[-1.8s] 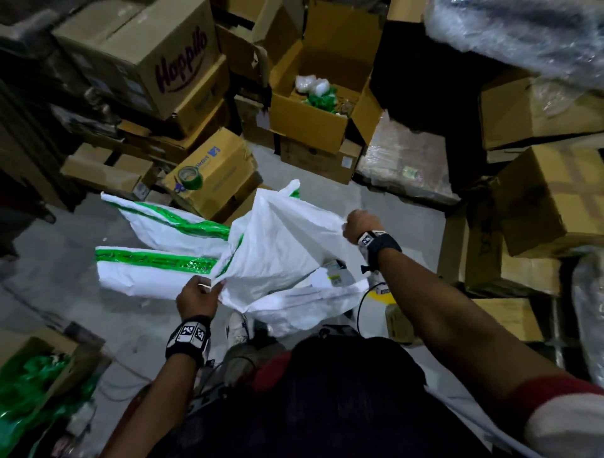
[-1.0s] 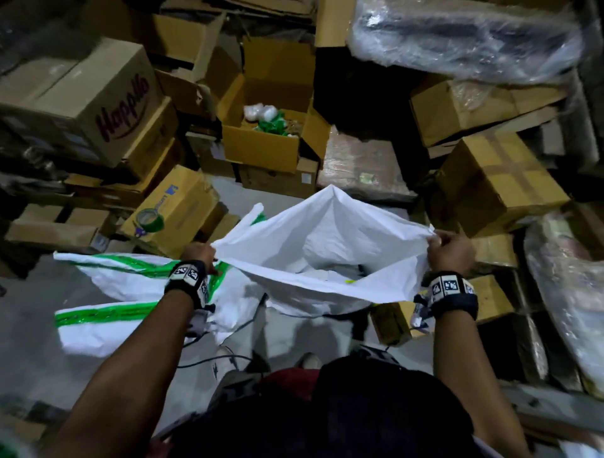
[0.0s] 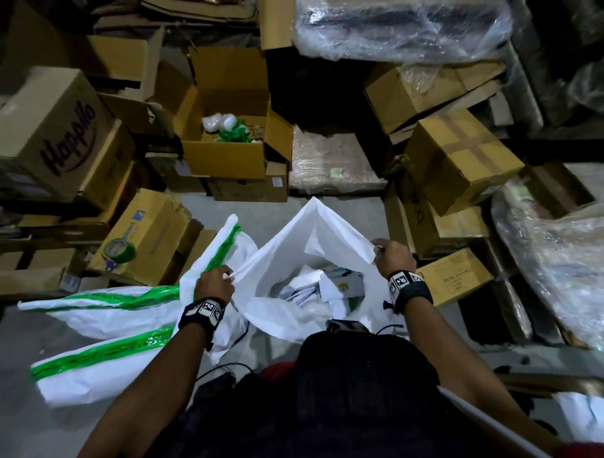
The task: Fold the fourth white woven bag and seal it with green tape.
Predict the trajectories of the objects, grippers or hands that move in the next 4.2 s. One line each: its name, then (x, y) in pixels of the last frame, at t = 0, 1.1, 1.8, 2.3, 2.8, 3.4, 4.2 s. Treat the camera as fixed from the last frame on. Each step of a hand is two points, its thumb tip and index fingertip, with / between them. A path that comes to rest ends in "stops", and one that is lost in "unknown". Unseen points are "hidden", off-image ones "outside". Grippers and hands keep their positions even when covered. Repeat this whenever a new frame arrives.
white woven bag: (311, 272) (313, 279) (300, 271) (301, 271) (295, 291) (290, 258) (281, 263)
left hand: (230, 283)/(231, 275) (188, 273)/(186, 266) (183, 269)/(181, 275) (188, 290)/(184, 291) (170, 330)/(164, 336) (160, 262)/(159, 272) (157, 249)/(165, 269)
right hand: (378, 250)/(372, 244) (380, 266)/(423, 270) (413, 274)/(429, 263) (395, 250)/(380, 224) (388, 238)/(386, 220) (420, 202)/(414, 192) (409, 245)/(409, 241)

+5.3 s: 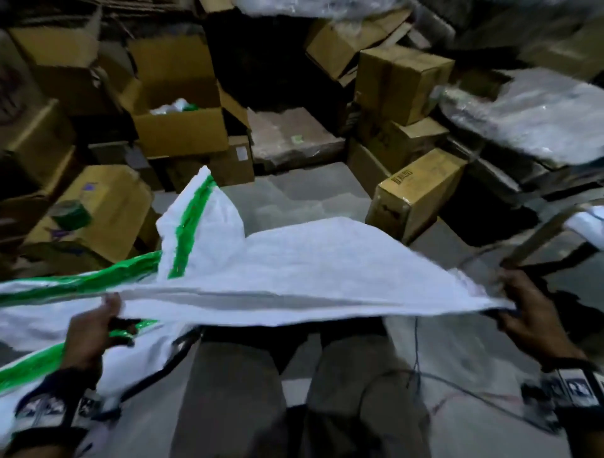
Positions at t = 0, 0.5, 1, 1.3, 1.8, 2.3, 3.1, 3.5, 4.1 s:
white woven bag: (311, 274) (309, 272) (307, 265) (307, 245) (308, 265) (306, 271) (307, 268) (309, 267) (306, 263)
left hand: (117, 293)/(130, 307) (133, 321)/(141, 318) (157, 314)/(156, 297) (145, 269)/(152, 267) (166, 283)/(159, 301) (171, 317)/(163, 314) (249, 326)/(258, 312) (253, 324)/(261, 314) (246, 289)/(230, 302)

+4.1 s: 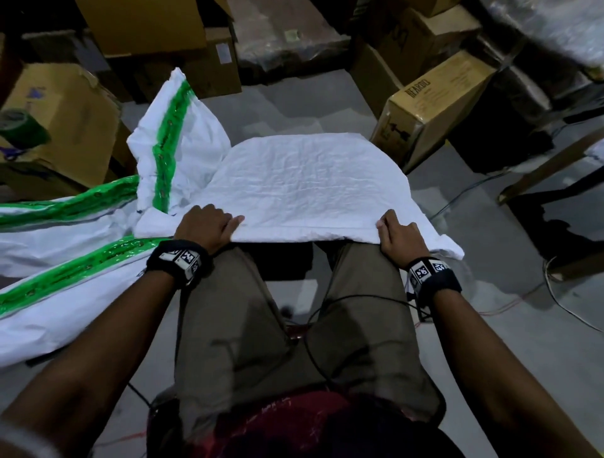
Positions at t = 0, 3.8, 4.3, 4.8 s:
white woven bag: (307, 191) (287, 137) (288, 120) (306, 104)
left hand: (240, 220)/(223, 233) (224, 133)/(221, 143) (204, 117)/(199, 120) (206, 111)/(206, 126)
right hand: (382, 223)/(386, 226) (351, 147)/(358, 144) (366, 98)/(369, 104) (397, 90)/(400, 94)

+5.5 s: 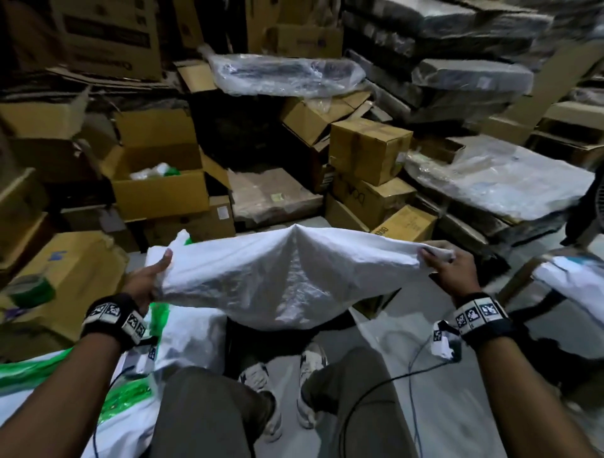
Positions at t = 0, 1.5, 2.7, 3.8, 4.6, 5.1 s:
white woven bag: (293, 274) (296, 358) (290, 341) (288, 337) (292, 332) (287, 331)
left hand: (172, 253)/(180, 261) (141, 449)/(142, 429) (155, 368)/(142, 378) (208, 373)/(200, 338) (226, 378)/(228, 363) (194, 365)/(188, 376)
right hand: (420, 253)/(420, 250) (442, 411)/(443, 378) (442, 350)/(436, 348) (314, 404)/(308, 399) (372, 364)/(364, 356) (406, 355)/(400, 349)

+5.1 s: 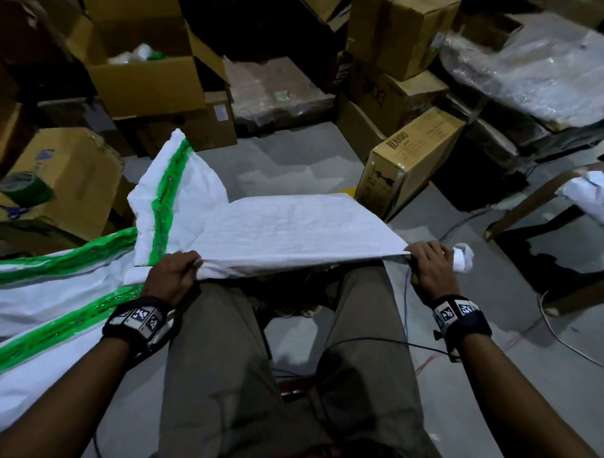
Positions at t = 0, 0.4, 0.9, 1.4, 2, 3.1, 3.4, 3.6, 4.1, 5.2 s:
white woven bag: (294, 234) (295, 237) (287, 238) (287, 239) (289, 239) (306, 262) (305, 264) (302, 251) (306, 247) (299, 255)
left hand: (201, 262)/(197, 272) (211, 260)/(197, 262) (186, 283)/(199, 268) (208, 292)/(197, 287) (224, 310)/(230, 287) (238, 306)/(234, 292) (237, 327)/(230, 300) (207, 295)/(213, 277) (184, 248)/(177, 249) (207, 252)/(195, 250)
right hand: (415, 261)/(409, 255) (383, 244)/(390, 254) (397, 290)/(394, 266) (401, 277)/(402, 253) (279, 279)/(280, 286) (369, 272)/(377, 263) (343, 313)/(351, 283) (371, 283)/(366, 275) (418, 263)/(420, 262) (325, 285)/(316, 276)

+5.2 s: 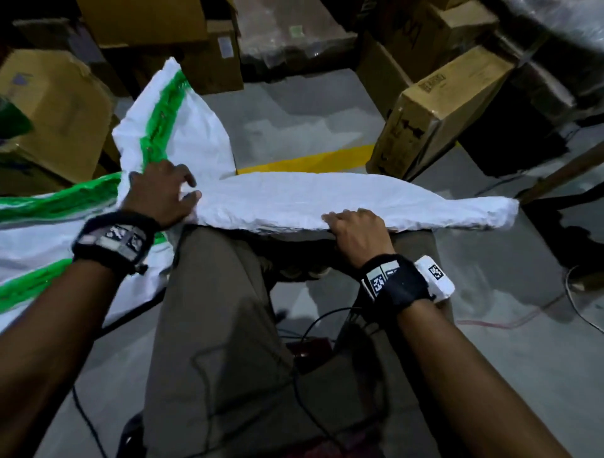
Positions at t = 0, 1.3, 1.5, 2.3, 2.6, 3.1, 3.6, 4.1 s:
white woven bag: (316, 203) (321, 193) (310, 192) (318, 190) (321, 185) (316, 187) (322, 189) (322, 184)
left hand: (207, 192)/(192, 190) (263, 176)/(248, 190) (267, 165)/(240, 184) (297, 210)/(305, 198) (281, 195)/(289, 178) (297, 184)/(296, 179) (301, 191)/(307, 194) (295, 219)/(299, 204)
right hand: (345, 240)/(335, 229) (393, 203)/(391, 176) (332, 181)/(334, 176) (317, 225)/(320, 200) (371, 197)/(361, 181) (349, 191)/(353, 194) (314, 232)/(316, 200) (335, 211)/(330, 201)

